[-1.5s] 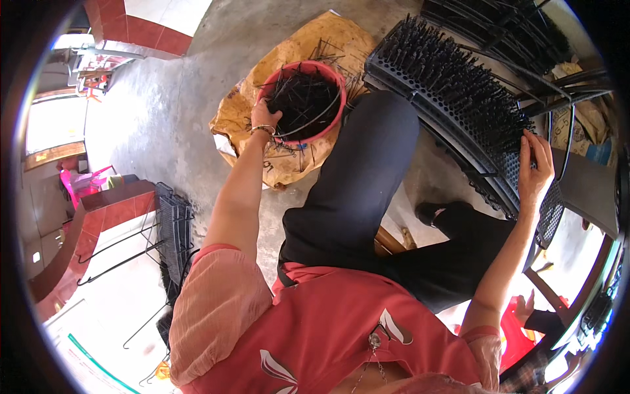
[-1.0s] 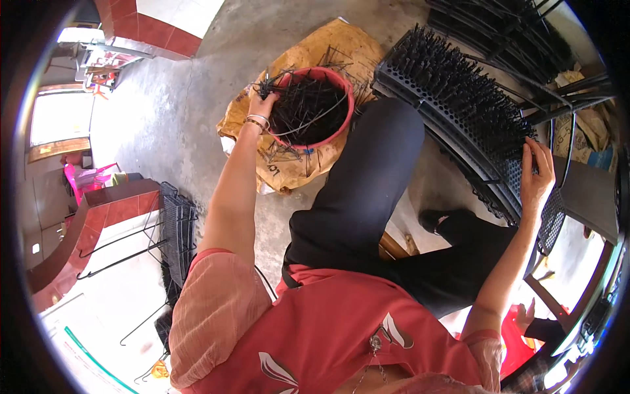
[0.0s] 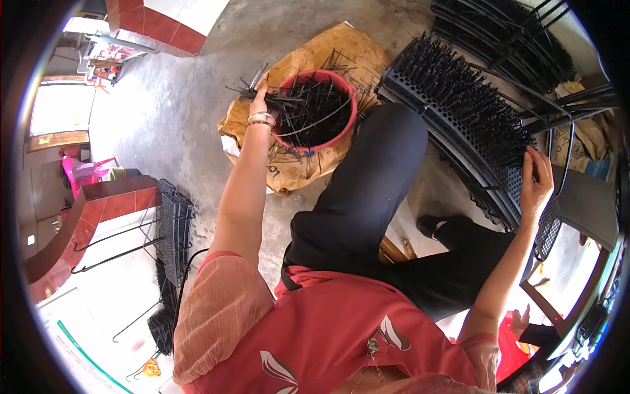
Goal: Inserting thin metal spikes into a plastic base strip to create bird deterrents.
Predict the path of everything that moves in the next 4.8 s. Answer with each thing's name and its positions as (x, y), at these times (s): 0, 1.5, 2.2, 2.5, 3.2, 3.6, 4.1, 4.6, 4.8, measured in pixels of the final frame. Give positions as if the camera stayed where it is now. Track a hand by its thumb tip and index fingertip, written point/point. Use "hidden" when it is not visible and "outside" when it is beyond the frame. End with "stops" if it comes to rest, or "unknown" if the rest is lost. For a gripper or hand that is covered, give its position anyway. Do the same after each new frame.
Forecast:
bundle of thin black spikes: (264, 97) (251, 85) (276, 36) (404, 61) (462, 149) (483, 204) (489, 210) (487, 206) (490, 204)
single thin black spike: hidden hidden hidden hidden (554, 203) (567, 160) (553, 155) (543, 159) (541, 161)
left hand: (264, 82)/(269, 83) (241, 68)/(247, 65) (252, 9)/(257, 12) (397, 15)/(408, 11) (482, 133)/(494, 110) (499, 204)/(507, 202) (505, 223)/(504, 220) (504, 211)/(500, 216) (506, 211)/(501, 214)
right hand: (530, 155)/(530, 147) (529, 156)/(529, 149) (452, 135)/(444, 115) (472, 121)/(446, 104) (543, 208)/(558, 199) (551, 166)/(552, 162) (544, 157)/(550, 155) stops

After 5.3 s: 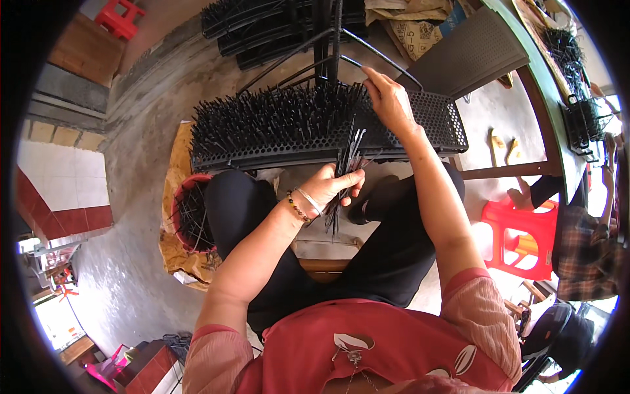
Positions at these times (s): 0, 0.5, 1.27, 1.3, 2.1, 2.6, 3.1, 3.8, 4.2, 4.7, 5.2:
bundle of thin black spikes: (345, 175) (342, 180) (334, 170) (333, 169) (355, 156) (367, 178) stops
single thin black spike: hidden hidden hidden hidden hidden (397, 74) (383, 85) (379, 88) stops
left hand: (363, 174)/(362, 179) (361, 172)/(359, 174) (353, 168)/(353, 168) (353, 167)/(354, 168) (373, 156)/(375, 156) (386, 170)/(389, 170) (381, 158)/(388, 158) (378, 152)/(387, 158) (379, 158)/(384, 161) (384, 164)/(387, 166) (385, 165)/(388, 167)
right hand: (369, 84)/(366, 69) (455, 98)/(462, 105) (446, 120)/(455, 132) (446, 121)/(455, 132) (373, 109)/(366, 109) (403, 75)/(409, 64) (388, 82)/(395, 65) (385, 84)/(392, 71) stops

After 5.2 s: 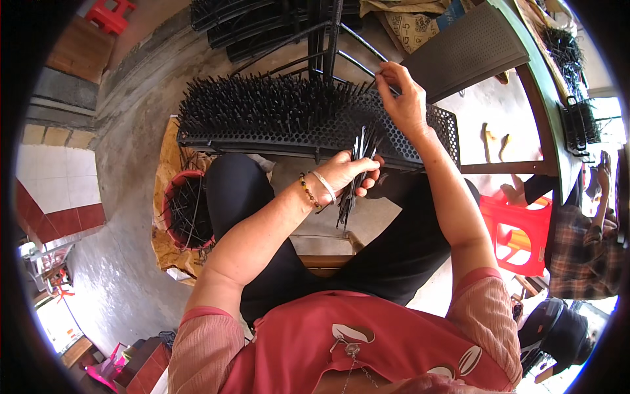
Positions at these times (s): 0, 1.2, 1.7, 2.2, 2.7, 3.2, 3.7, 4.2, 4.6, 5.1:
single thin black spike: hidden hidden hidden hidden hidden hidden hidden hidden (375, 116) (391, 77)
left hand: (378, 163)/(381, 164) (381, 168)/(387, 167) (382, 173)/(387, 171) (383, 167)/(387, 167) (383, 167)/(388, 167) (382, 168)/(386, 165) (381, 170)/(385, 165) (380, 162)/(386, 157) (377, 153)/(385, 149) (378, 158)/(387, 163)
right hand: (381, 79)/(385, 66) (377, 82)/(378, 71) (375, 79)/(377, 68) (374, 80)/(375, 74) (374, 80)/(372, 73) (372, 85)/(371, 79) (371, 86)/(368, 77) (381, 86)/(380, 82) (383, 100)/(377, 104) (407, 72)/(405, 68)

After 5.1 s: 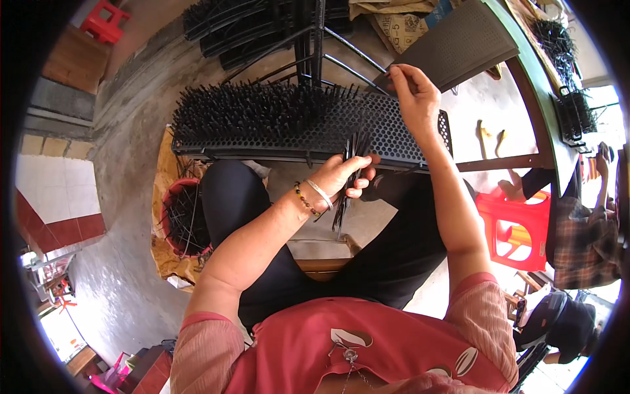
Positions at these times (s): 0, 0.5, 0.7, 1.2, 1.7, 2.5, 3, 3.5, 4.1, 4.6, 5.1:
single thin black spike: (379, 78) (370, 83) (367, 84) (359, 93) hidden hidden hidden hidden hidden hidden hidden
single thin black spike: hidden hidden hidden hidden (369, 123) (379, 84) (372, 88) hidden hidden hidden hidden
single thin black spike: hidden hidden hidden hidden hidden hidden hidden hidden (363, 128) (386, 87) (385, 85)
right hand: (394, 72)/(393, 68) (379, 72)/(382, 69) (375, 71)/(380, 69) (366, 87)/(371, 83) (374, 108)/(372, 111) (391, 72)/(393, 70) (384, 75)/(387, 70) (375, 84)/(375, 79) (371, 103)/(364, 109) (398, 74)/(396, 72) (399, 71)/(400, 66)

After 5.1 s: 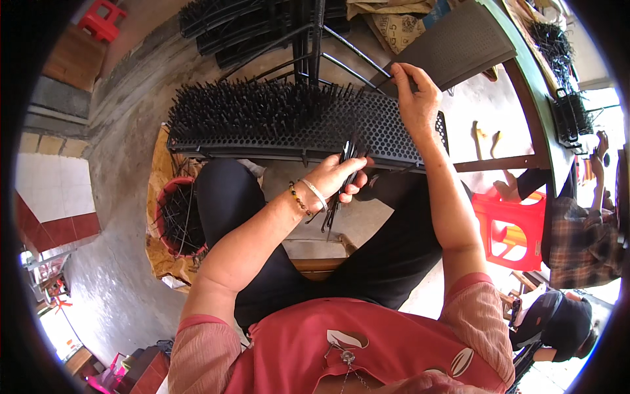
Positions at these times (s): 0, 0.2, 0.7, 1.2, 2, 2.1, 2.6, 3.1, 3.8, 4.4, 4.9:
bundle of thin black spikes: (341, 179) (343, 180) (320, 144) (318, 147) (321, 147) (320, 145) (315, 144) (344, 176) (345, 178) (344, 168) (344, 168)
single thin black spike: hidden hidden hidden hidden hidden hidden hidden (401, 77) (374, 89) hidden hidden
left hand: (365, 161)/(371, 165) (371, 171)/(371, 175) (343, 133)/(348, 136) (331, 121)/(339, 127) (340, 129)/(346, 133) (339, 128)/(345, 131) (334, 126)/(342, 125) (364, 158)/(367, 168) (363, 161)/(373, 166) (361, 150)/(368, 156) (358, 146)/(366, 152)
right hand: (397, 70)/(398, 65) (389, 72)/(391, 69) (387, 72)/(389, 69) (386, 74)/(384, 70) (375, 82)/(376, 77) (375, 84)/(376, 78) (369, 143)/(354, 133) (397, 82)/(408, 62) (379, 89)/(383, 75) (370, 109)/(371, 117) (412, 82)/(404, 83)

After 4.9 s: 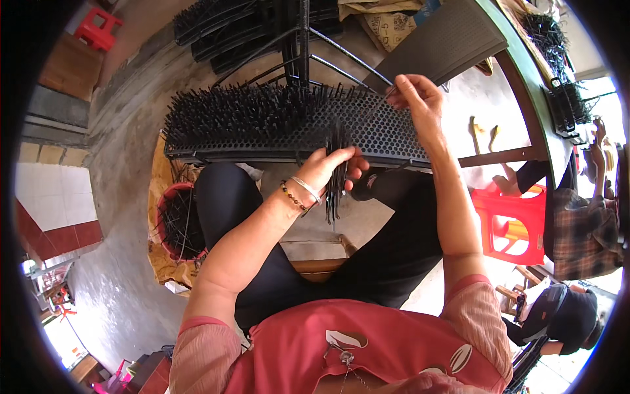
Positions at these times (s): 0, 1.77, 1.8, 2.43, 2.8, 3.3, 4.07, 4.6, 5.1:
bundle of thin black spikes: (337, 167) (332, 159) (333, 159) (328, 160) (334, 162) (334, 162) (325, 150) (325, 150) (312, 133)
single thin black spike: hidden hidden hidden (361, 119) (388, 86) (386, 90) hidden hidden hidden
left hand: (349, 145)/(358, 151) (350, 144)/(357, 146) (350, 143)/(358, 146) (346, 139)/(354, 139) (354, 150)/(363, 147) (349, 151)/(360, 145) (340, 136)/(350, 130) (339, 133)/(348, 129) (327, 116)/(336, 109)
right hand: (400, 79)/(393, 80) (356, 120)/(356, 123) (349, 126)/(349, 130) (375, 95)/(367, 107) (403, 72)/(402, 71) (396, 75)/(394, 72) (388, 81)/(390, 79) (379, 89)/(386, 83) (326, 184)/(295, 166)

